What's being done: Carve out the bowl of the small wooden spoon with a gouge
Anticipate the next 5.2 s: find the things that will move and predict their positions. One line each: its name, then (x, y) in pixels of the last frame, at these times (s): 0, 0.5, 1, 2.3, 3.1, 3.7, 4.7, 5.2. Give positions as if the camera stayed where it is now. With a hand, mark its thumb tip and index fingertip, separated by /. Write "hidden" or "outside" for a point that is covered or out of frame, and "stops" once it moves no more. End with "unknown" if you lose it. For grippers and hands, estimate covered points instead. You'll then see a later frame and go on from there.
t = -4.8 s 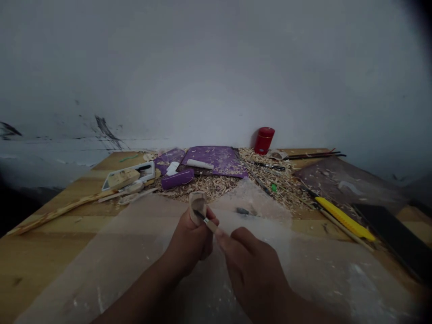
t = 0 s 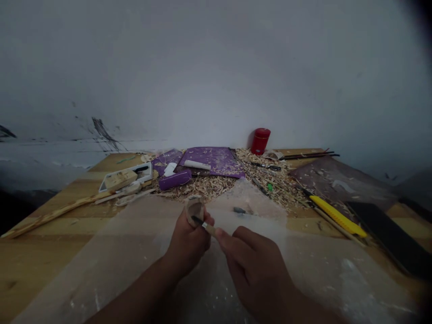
small wooden spoon: (194, 212) (191, 213) (197, 211) (200, 208) (197, 206) (199, 209) (203, 212) (203, 211)
wooden-handled carving gouge: (212, 230) (204, 231) (212, 225) (215, 227) (221, 220) (217, 225) stops
left hand: (216, 218)/(205, 219) (210, 212)/(201, 214) (212, 216)/(204, 214) (211, 221)/(205, 217) (209, 211)/(206, 201) (206, 216)/(208, 217) (207, 220)/(210, 220) (208, 221)/(211, 222)
right hand: (228, 248)/(214, 236) (220, 252)/(207, 240) (222, 237)/(210, 228) (229, 244)/(215, 230) (234, 232)/(223, 215) (236, 241)/(218, 224) (239, 241)/(224, 228) (235, 245)/(223, 232)

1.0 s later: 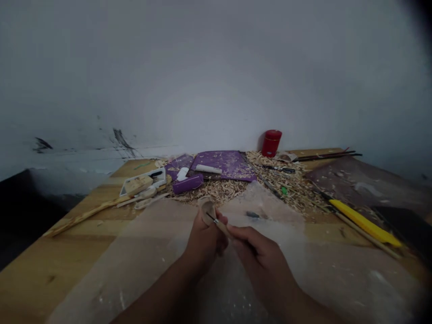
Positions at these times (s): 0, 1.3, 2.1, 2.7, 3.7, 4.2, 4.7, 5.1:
wooden-handled carving gouge: (223, 229) (226, 231) (232, 224) (228, 229) (233, 230) (230, 231) (225, 227) (226, 221)
left hand: (223, 220)/(214, 217) (222, 225)/(216, 221) (219, 215)/(216, 205) (216, 220)/(218, 221) (217, 224)/(221, 224) (219, 225)/(221, 225) (223, 223)/(218, 219) (222, 214)/(215, 218)
right hand: (233, 241)/(222, 232) (241, 248)/(226, 234) (246, 236)/(234, 219) (248, 245)/(230, 228) (251, 246)/(236, 232) (248, 250)/(234, 236) (240, 246)/(228, 231) (238, 235)/(226, 222)

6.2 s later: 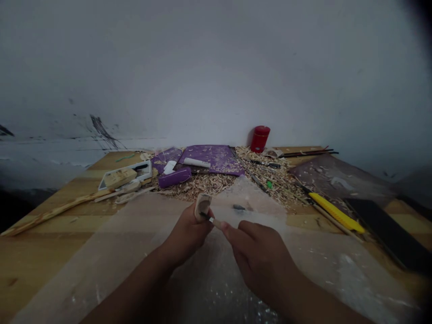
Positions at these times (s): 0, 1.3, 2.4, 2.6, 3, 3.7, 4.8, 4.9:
small wooden spoon: (202, 208) (203, 215) (184, 193) (180, 185) (196, 201) (195, 213) (187, 200) (185, 199)
wooden-handled carving gouge: (219, 224) (220, 230) (224, 209) (230, 201) (236, 202) (225, 226) (219, 235) (238, 197)
left hand: (215, 223)/(210, 218) (215, 236)/(211, 230) (196, 201)/(192, 195) (178, 197)/(177, 177) (207, 212)/(202, 219) (207, 210)/(203, 213) (197, 197)/(197, 194) (196, 196)/(196, 194)
right hand: (235, 239)/(221, 228) (240, 246)/(224, 237) (231, 218)/(224, 207) (235, 211)/(230, 199) (234, 211)/(232, 199) (231, 233)/(238, 229) (225, 232)/(221, 229) (229, 210)/(225, 206)

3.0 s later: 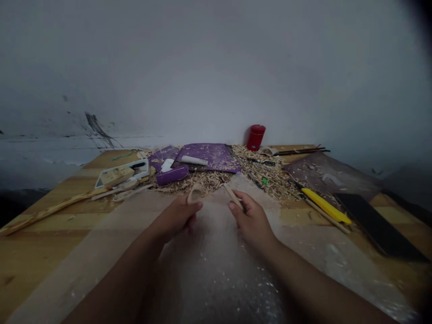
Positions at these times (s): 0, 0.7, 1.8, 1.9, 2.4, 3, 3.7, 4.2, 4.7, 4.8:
small wooden spoon: (194, 195) (193, 208) (185, 196) (183, 195) (186, 202) (200, 200) (196, 201) (199, 203) (203, 206) (203, 205)
wooden-handled carving gouge: (233, 196) (222, 219) (216, 228) (235, 191) (220, 205) (219, 209) (218, 211) (217, 215) stops
left hand: (205, 206)/(200, 213) (205, 204)/(201, 207) (194, 192)/(195, 190) (194, 192)/(194, 190) (201, 198)/(197, 200) (213, 207)/(209, 206) (207, 207)/(204, 205) (202, 212)/(205, 209) (206, 218)/(207, 214) (206, 217)/(207, 213)
right hand: (231, 205)/(229, 193) (228, 225)/(234, 221) (222, 225)/(218, 223) (226, 204)/(222, 201) (213, 214)/(209, 210) (224, 218)/(216, 206) (232, 223)/(217, 207) (232, 228)/(216, 211) (233, 234)/(216, 217) (232, 234)/(215, 217)

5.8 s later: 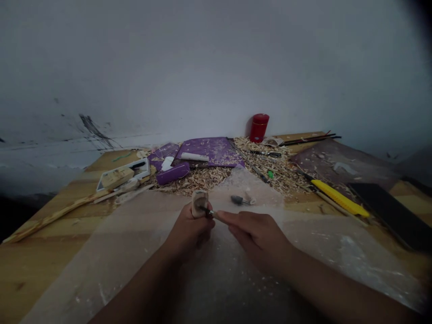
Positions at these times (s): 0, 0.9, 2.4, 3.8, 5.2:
left hand: (214, 221)/(209, 213) (210, 225)/(211, 218) (214, 228)/(211, 218) (210, 207)/(210, 199) (214, 218)/(209, 210)
right hand: (233, 227)/(217, 213) (239, 236)/(218, 223) (234, 235)/(216, 224) (242, 226)/(223, 210) (231, 224)/(216, 211)

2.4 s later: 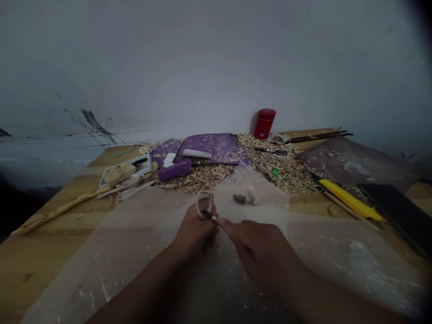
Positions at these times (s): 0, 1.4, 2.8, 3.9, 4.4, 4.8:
small wooden spoon: (204, 207) (204, 199) stops
wooden-handled carving gouge: (220, 222) (226, 212) (220, 209) (223, 214) stops
left hand: (216, 229)/(213, 217) (212, 207)/(212, 198) (216, 217)/(211, 209) (210, 210)/(210, 207) (208, 216)/(209, 211) (214, 221)/(211, 210)
right hand: (237, 237)/(218, 224) (245, 227)/(226, 210) (234, 225)/(218, 211) (243, 236)/(222, 212) (240, 236)/(223, 214) (237, 231)/(221, 213)

